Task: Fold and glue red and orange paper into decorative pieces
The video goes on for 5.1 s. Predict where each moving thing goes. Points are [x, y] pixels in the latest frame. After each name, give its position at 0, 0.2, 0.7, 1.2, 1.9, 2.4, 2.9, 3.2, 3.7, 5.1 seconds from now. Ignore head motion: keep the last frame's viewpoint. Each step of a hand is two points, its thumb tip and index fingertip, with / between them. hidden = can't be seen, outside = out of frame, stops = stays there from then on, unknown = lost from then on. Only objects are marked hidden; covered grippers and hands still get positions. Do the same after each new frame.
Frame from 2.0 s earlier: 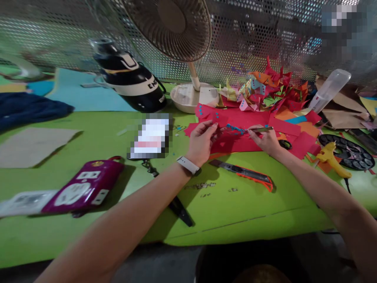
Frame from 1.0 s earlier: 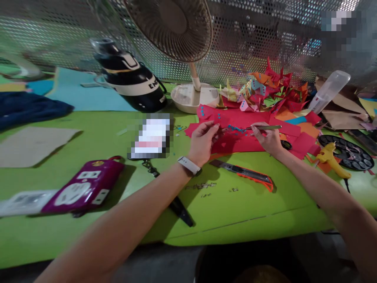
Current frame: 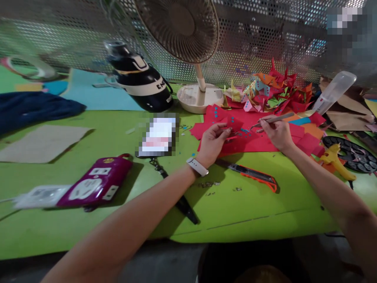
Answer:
metal tweezers: [273, 119] [268, 124] [265, 128] [269, 125] stops
red paper crane with blue dots: [229, 125] [229, 125] [229, 125] [229, 125] [238, 130] stops
left hand: [234, 130]/[229, 127] [232, 130]/[228, 126] [232, 130]/[228, 126] [232, 130]/[228, 126] [242, 137]/[238, 132] [243, 137]/[238, 133] [244, 138]/[241, 132] [242, 138]/[242, 133] stops
right hand: [260, 122]/[257, 124] [258, 126]/[255, 129] [255, 130]/[252, 133] [256, 126]/[255, 130] [254, 122]/[251, 127] stops

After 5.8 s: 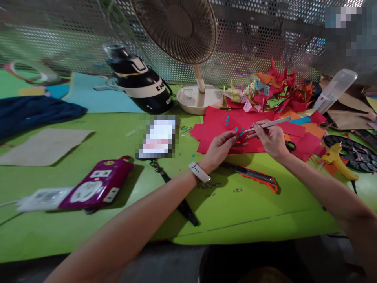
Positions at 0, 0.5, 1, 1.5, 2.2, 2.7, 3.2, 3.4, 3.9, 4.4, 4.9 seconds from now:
metal tweezers: [267, 125] [267, 126] [274, 122] [260, 137] [259, 136] [259, 137] [260, 137] [261, 136] [261, 137] [267, 131] [264, 135]
left hand: [242, 137]/[241, 137] [243, 137]/[239, 137] [243, 138]/[240, 135] [245, 140]/[241, 135] [244, 141]/[244, 135] [244, 140]/[244, 137] [244, 140]/[244, 138] [244, 140]/[245, 137] [246, 142]/[247, 138] [242, 138]/[242, 135] [241, 138]/[239, 126]
right hand: [253, 124]/[252, 128] [251, 126]/[250, 129] [261, 118]/[255, 117] [247, 132]/[246, 127] [247, 135]/[244, 130] [246, 135]/[244, 130] [248, 133]/[246, 127] [246, 133]/[247, 127] [243, 135]/[247, 129] [253, 125]/[251, 123] [250, 132]/[249, 126]

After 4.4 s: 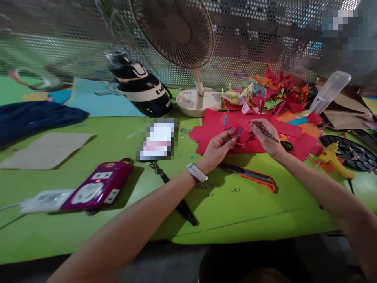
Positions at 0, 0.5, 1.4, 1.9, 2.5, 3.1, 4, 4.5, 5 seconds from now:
metal tweezers: [264, 131] [261, 135] [258, 146] [257, 153] [282, 125] [263, 147] [273, 148] [273, 143] [273, 147]
red paper crane with blue dots: [237, 132] [238, 131] [235, 139] [230, 145] [284, 104] stops
left hand: [240, 139]/[240, 136] [238, 138]/[237, 128] [231, 129]/[232, 132] [231, 131]/[227, 140] [242, 158]/[242, 173] [255, 174]/[262, 161] [253, 168]/[254, 163] [235, 146]/[236, 143] [237, 156]/[239, 157]
right hand: [250, 126]/[249, 124] [248, 133]/[246, 127] [250, 144]/[241, 144] [245, 153]/[235, 155] [269, 114]/[264, 108] [254, 144]/[247, 136] [266, 151]/[260, 143] [271, 139]/[262, 139] [270, 145]/[262, 144]

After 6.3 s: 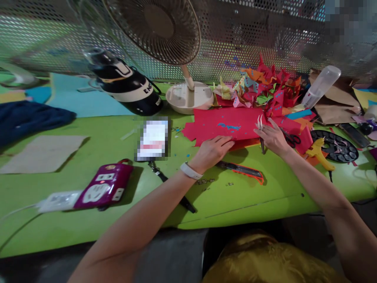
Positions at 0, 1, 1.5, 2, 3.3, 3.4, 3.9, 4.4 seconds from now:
orange paper sheet: [251, 145] [251, 145] [251, 145] [251, 145] [251, 145] [251, 145] [240, 143] [247, 146]

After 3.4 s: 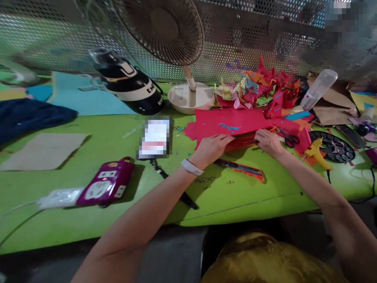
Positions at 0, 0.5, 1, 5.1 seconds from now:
orange paper sheet: [243, 141] [242, 141] [247, 143] [267, 172]
left hand: [225, 142]/[234, 138] [229, 147]/[232, 138] [230, 144]/[234, 141] [226, 136]/[227, 133]
right hand: [256, 138]/[254, 141] [260, 135]/[255, 137] [269, 138]/[265, 140] [293, 184]/[277, 178]

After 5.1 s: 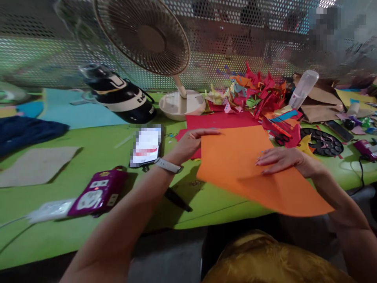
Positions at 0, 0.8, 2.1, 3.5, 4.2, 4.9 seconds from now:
orange paper sheet: [250, 167] [241, 157] [241, 153] stops
left hand: [216, 138]/[216, 135] [226, 148]/[224, 149] [223, 147]/[223, 146] [225, 148]/[224, 149] [224, 147]/[226, 147] [223, 147]/[226, 147]
right hand: [279, 178]/[265, 174] [261, 158]/[258, 161] [262, 141]/[264, 142] [266, 138]/[271, 147] stops

